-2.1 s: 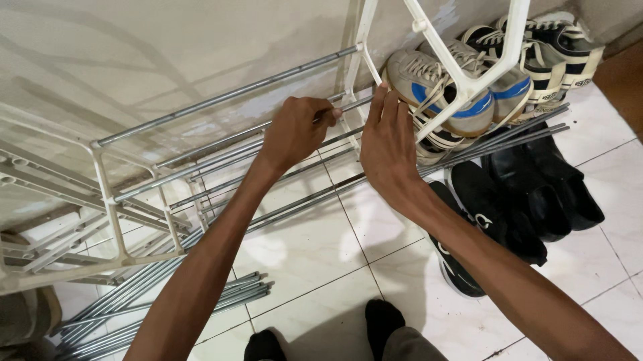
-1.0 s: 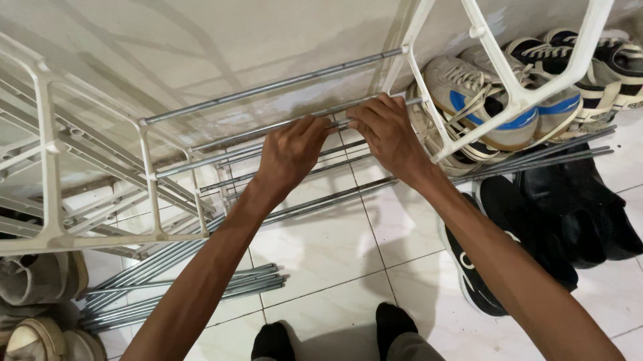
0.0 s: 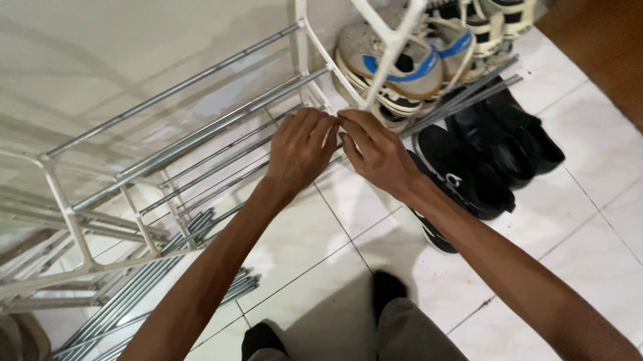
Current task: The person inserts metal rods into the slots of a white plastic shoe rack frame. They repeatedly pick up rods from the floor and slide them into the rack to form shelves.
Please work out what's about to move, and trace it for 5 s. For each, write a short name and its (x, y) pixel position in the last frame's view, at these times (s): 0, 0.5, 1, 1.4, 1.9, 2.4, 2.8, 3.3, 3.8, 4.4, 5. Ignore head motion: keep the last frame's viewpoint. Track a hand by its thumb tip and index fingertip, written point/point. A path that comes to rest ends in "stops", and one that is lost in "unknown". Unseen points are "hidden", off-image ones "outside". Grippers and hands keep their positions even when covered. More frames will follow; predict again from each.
long silver metal rod: (462, 107) (462, 107) (462, 107) (460, 107) (475, 120) (475, 141) (410, 145) (382, 119) (331, 133) (230, 163) (218, 177)
left hand: (333, 126)/(332, 123) (401, 147)/(404, 136) (391, 145)/(395, 136) (384, 147)/(391, 135) (386, 143)/(394, 129) (365, 178)/(384, 158) (301, 182)/(321, 155) (272, 174)/(278, 152) (235, 172)/(229, 163) (168, 225)/(138, 201) (153, 263)/(126, 236)
right hand: (345, 137)/(342, 120) (432, 141)/(433, 133) (436, 142)/(433, 124) (424, 129)/(423, 122) (430, 131)/(429, 123) (424, 159)/(425, 151) (353, 166)/(353, 157) (330, 146)/(327, 137) (268, 161)/(265, 154) (157, 206)/(170, 197) (148, 222)/(179, 208)

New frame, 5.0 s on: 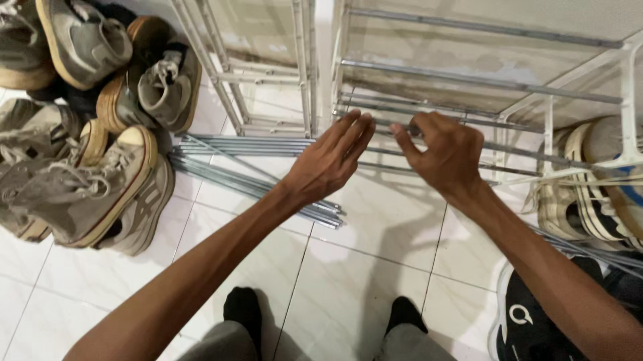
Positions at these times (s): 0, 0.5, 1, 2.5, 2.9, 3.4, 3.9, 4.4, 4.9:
long silver metal rod: (464, 140) (479, 148) (488, 150) (484, 132) (488, 138) (487, 137) (483, 135) (485, 134) (497, 131)
left hand: (354, 155)/(369, 122) (334, 135)/(333, 115) (341, 116)/(335, 106) (334, 113)/(331, 110) (335, 113)/(333, 110) (332, 111)/(331, 109) (333, 109)/(332, 105) (356, 128)/(354, 126) (491, 130)/(493, 122)
right hand: (392, 126)/(417, 136) (401, 127)/(427, 142) (401, 128)/(413, 129) (400, 121)/(407, 122) (401, 125)/(415, 135) (384, 119)/(390, 112) (385, 114)/(390, 114) (399, 102)/(409, 107) (552, 105)/(549, 112)

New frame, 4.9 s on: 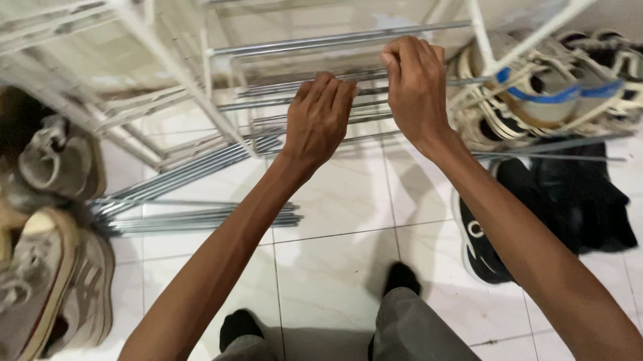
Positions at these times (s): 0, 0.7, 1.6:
left hand: (353, 93)/(351, 86) (469, 98)/(479, 72) (456, 93)/(495, 78)
right hand: (389, 56)/(390, 63) (490, 90)/(513, 63) (485, 94)/(496, 73)

